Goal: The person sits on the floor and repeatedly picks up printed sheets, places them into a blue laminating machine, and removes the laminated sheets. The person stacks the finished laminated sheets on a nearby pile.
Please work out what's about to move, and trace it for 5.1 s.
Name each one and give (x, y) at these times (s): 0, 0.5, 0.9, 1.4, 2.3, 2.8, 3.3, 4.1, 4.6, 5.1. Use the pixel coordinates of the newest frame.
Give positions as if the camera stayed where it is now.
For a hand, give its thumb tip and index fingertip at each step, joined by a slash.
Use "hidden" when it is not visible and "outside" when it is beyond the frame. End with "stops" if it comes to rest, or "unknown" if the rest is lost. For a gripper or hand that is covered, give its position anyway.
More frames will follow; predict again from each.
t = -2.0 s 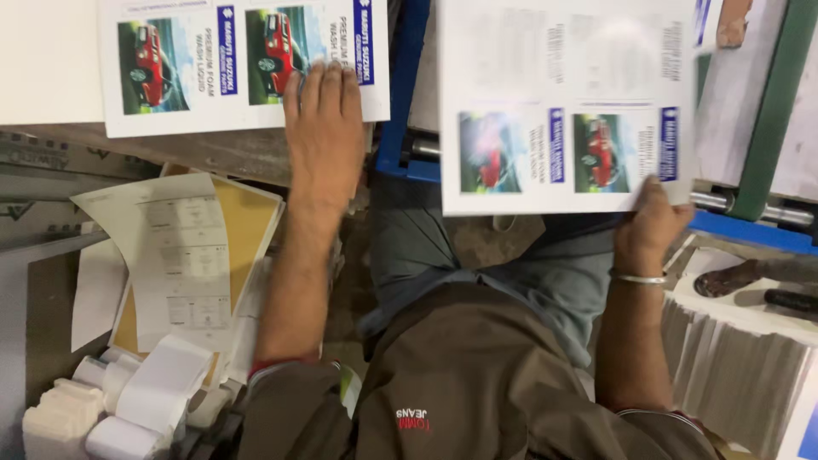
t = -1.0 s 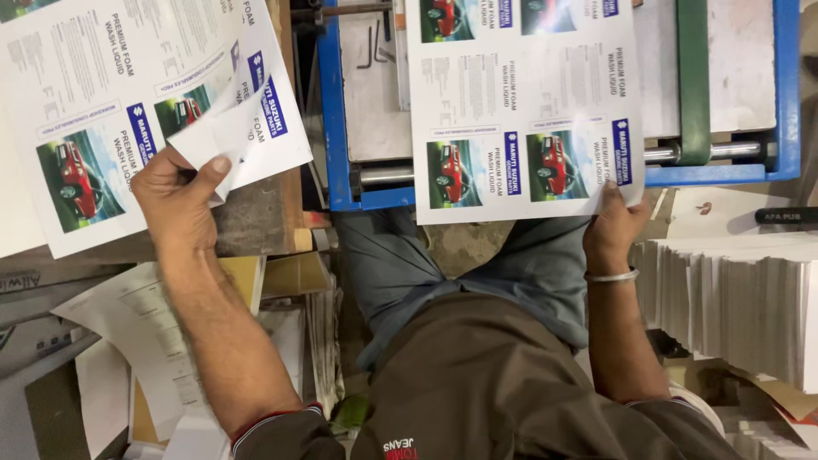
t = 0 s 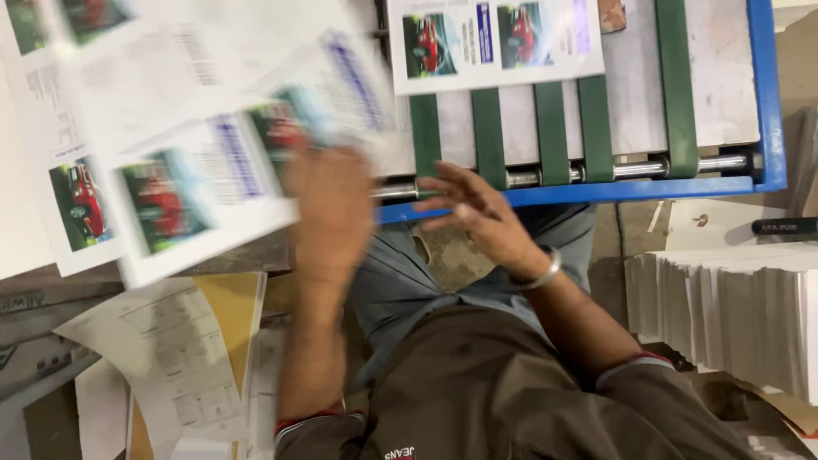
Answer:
printed car label sheet: (217, 102) (476, 80) (518, 110) (504, 69) (587, 21) hidden hidden hidden hidden hidden
printed car label sheet: (58, 153) (58, 153) (154, 90) (159, 94) (471, 88) (514, 131) (507, 90) (568, 39) hidden hidden
printed car label sheet: hidden hidden hidden hidden (153, 110) (141, 96) (152, 89) (411, 76) (539, 73) (503, 132)
printed car label sheet: hidden hidden hidden hidden hidden hidden hidden (149, 113) (153, 100) (167, 89)
left hand: (360, 174)/(364, 163) (273, 201)/(273, 191) (245, 187)/(230, 191) (272, 198)/(261, 179) (290, 198)/(279, 179) (233, 178)/(215, 187) (283, 182)/(266, 174) (405, 226)/(384, 187) (273, 188)/(265, 191) (272, 199)/(264, 181)
right hand: (460, 210)/(443, 172) (598, 149)/(603, 131) (607, 205)/(611, 190) (589, 162)/(587, 151) (597, 154)/(603, 137) (609, 232)/(613, 217) (594, 185)/(598, 172) (513, 164)/(517, 142) (609, 182)/(625, 163) (586, 237)/(587, 224)

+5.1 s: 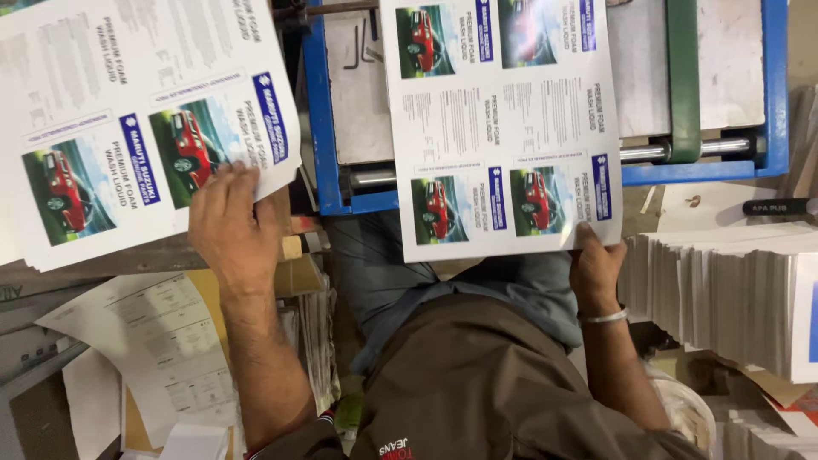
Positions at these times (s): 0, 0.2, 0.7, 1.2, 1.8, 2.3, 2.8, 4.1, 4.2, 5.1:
printed car label sheet: (501, 118) (499, 87) (492, 32) (492, 32) hidden hidden hidden hidden hidden hidden
printed car label sheet: (141, 77) (140, 79) (143, 82) (402, 58) (517, 107) (494, 82) (484, 38) hidden hidden hidden
printed car label sheet: hidden hidden (17, 192) (17, 192) (129, 86) (124, 93) (157, 117) (498, 120) (495, 106) (483, 20)
printed car label sheet: hidden hidden hidden hidden hidden hidden (22, 195) (128, 84) (133, 87) (114, 97)
left hand: (261, 193)/(252, 175) (267, 191)/(255, 179) (243, 178)/(236, 171) (353, 210)/(329, 168) (258, 192)/(258, 182) (259, 203)/(258, 188) (318, 185)/(321, 180) (267, 188)/(264, 183) (266, 192)/(263, 187) (219, 186)/(201, 185)
right hand: (584, 226)/(584, 212) (584, 191)/(586, 179) (495, 191)/(483, 176) (532, 150)/(527, 136) (604, 212)/(610, 196) (585, 181)/(585, 170) (486, 191)/(472, 170) (579, 225)/(584, 211) (574, 213)/(579, 200) (546, 176)/(534, 168)

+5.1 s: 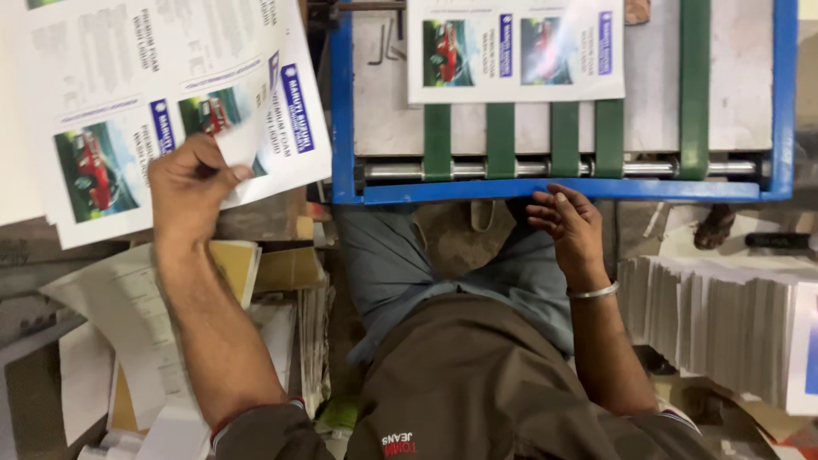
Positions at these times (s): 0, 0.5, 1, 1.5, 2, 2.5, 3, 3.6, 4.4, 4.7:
printed car label sheet: (160, 70) (347, 83) (548, 86) (530, 75) (515, 44) hidden hidden hidden hidden hidden
printed car label sheet: hidden (111, 99) (182, 60) (190, 58) (245, 81) (547, 67) (531, 131) (531, 68) (604, 47) hidden
printed car label sheet: hidden hidden hidden hidden (53, 137) (53, 137) (176, 61) (178, 49) (474, 135) (561, 99)
left hand: (245, 167)/(229, 165) (463, 211)/(463, 185) (288, 177)/(287, 165) (288, 193)/(279, 176) (385, 193)/(385, 182) outside (249, 173)/(251, 157) (269, 153)/(257, 132) (357, 166)/(327, 120) (280, 100)/(270, 93)
right hand: (562, 194)/(551, 185) (475, 174)/(464, 156) (632, 194)/(642, 178) (605, 180)/(611, 164) (481, 199)/(466, 171) (629, 174)/(641, 152) (598, 246)/(603, 233) (606, 177)/(597, 169) (593, 176)/(601, 156) (640, 186)/(652, 168)

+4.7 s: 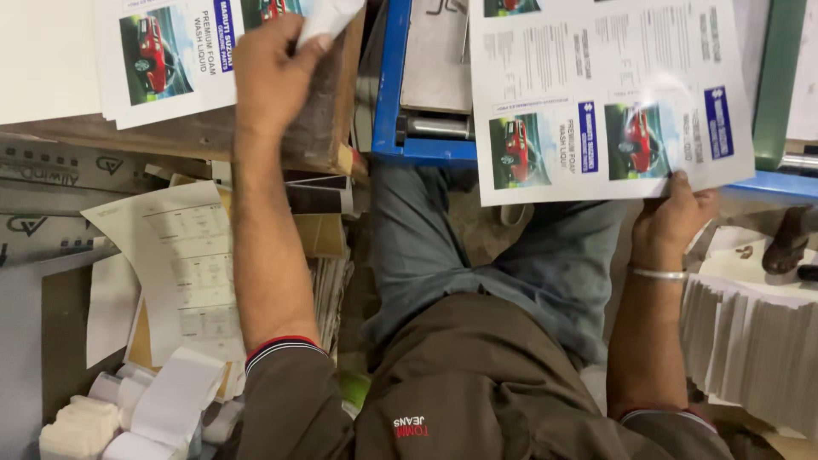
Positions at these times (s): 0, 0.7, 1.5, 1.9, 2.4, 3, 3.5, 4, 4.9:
printed car label sheet: (607, 61) (614, 58) outside outside hidden hidden hidden hidden hidden
printed car label sheet: (204, 45) outside (207, 7) (282, 43) (570, 34) (578, 57) (579, 30) (579, 30) hidden
printed car label sheet: hidden hidden hidden (109, 60) (270, 2) outside (257, 53) (508, 52) (582, 69)
printed car label sheet: hidden hidden hidden hidden (108, 54) (108, 54) (108, 54) (108, 54) outside
left hand: (326, 45)/(318, 39) (289, 49)/(271, 46) (300, 58)/(292, 67) (390, 78)/(402, 66) (347, 123)/(351, 83) (328, 127)/(325, 93) (352, 105)/(352, 74) (369, 108)/(340, 65) (292, 101)/(273, 110)
right hand: (677, 174)/(692, 156) (645, 199)/(659, 185) (619, 153)/(611, 144) (514, 153)/(501, 120) (661, 132)/(672, 114) (647, 185)/(656, 167) (543, 161)/(532, 140) (637, 135)/(653, 111) (637, 220)/(642, 205)

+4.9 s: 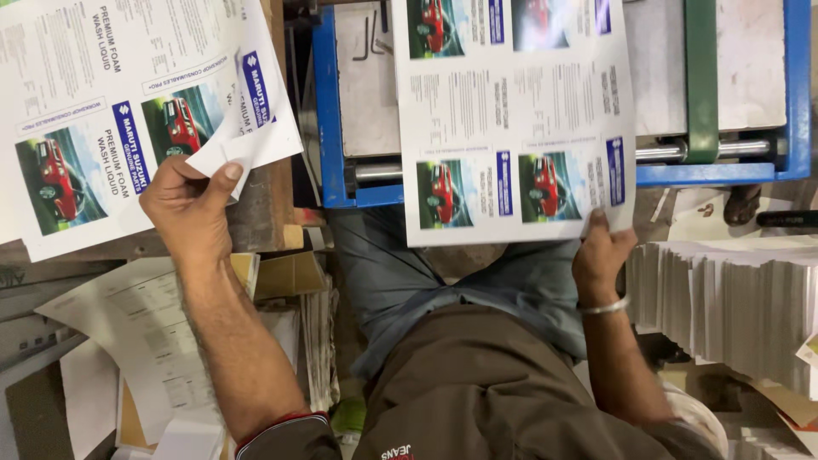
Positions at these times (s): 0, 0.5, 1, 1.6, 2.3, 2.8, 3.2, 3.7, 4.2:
printed car label sheet: (511, 102) (476, 46) (476, 46) hidden hidden hidden hidden hidden hidden
printed car label sheet: (134, 77) (112, 145) (199, 157) (498, 61) (502, 68) (488, 24) (488, 24) hidden hidden
printed car label sheet: hidden hidden (23, 189) (143, 118) (125, 95) (62, 106) (314, 82) (532, 48) (506, 101)
printed car label sheet: hidden hidden hidden hidden hidden (187, 97) (187, 97) (133, 108) (141, 92)
left hand: (233, 167)/(215, 179) (234, 171)/(219, 176) (420, 196)/(426, 192) (260, 173)/(248, 180) (230, 163)/(217, 175) (99, 130)/(101, 143) (434, 210)/(427, 170) (250, 184)/(245, 182) (241, 180)/(233, 162)
right hand: (598, 210)/(600, 195) (582, 169)/(580, 157) (452, 182)/(439, 164) (628, 144)/(633, 123) (613, 172)/(618, 155) (575, 152)/(571, 137) (461, 157)/(459, 129) (614, 148)/(619, 130) (591, 208)/(594, 194)

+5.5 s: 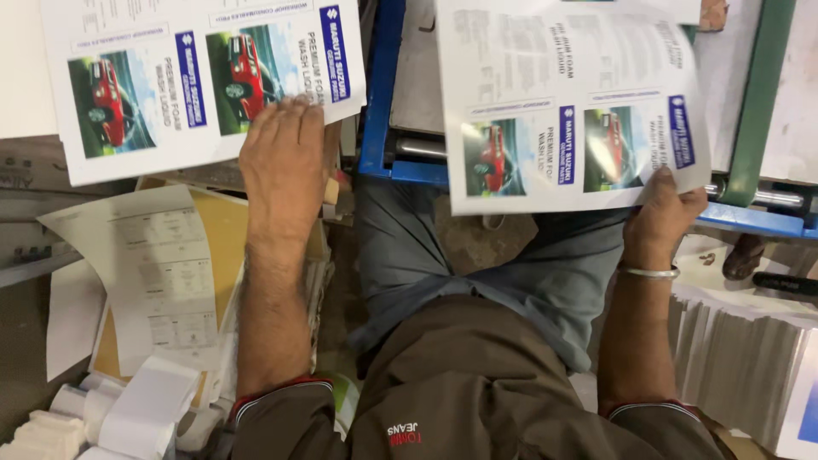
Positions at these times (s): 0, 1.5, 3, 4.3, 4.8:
printed car label sheet: (573, 70) (579, 36) hidden hidden hidden
printed car label sheet: (204, 61) (251, 41) (561, 82) outside hidden
printed car label sheet: hidden hidden outside (541, 85) (562, 122)
printed car label sheet: hidden hidden hidden (294, 21) outside
left hand: (314, 135)/(315, 110) (365, 111)/(367, 101) (317, 121)/(307, 92) (310, 153)/(295, 145) (278, 99)/(261, 107)
right hand: (662, 169)/(675, 154) (509, 185)/(497, 153) (623, 207)/(620, 199) (616, 200)/(607, 196) (612, 254)/(617, 240)

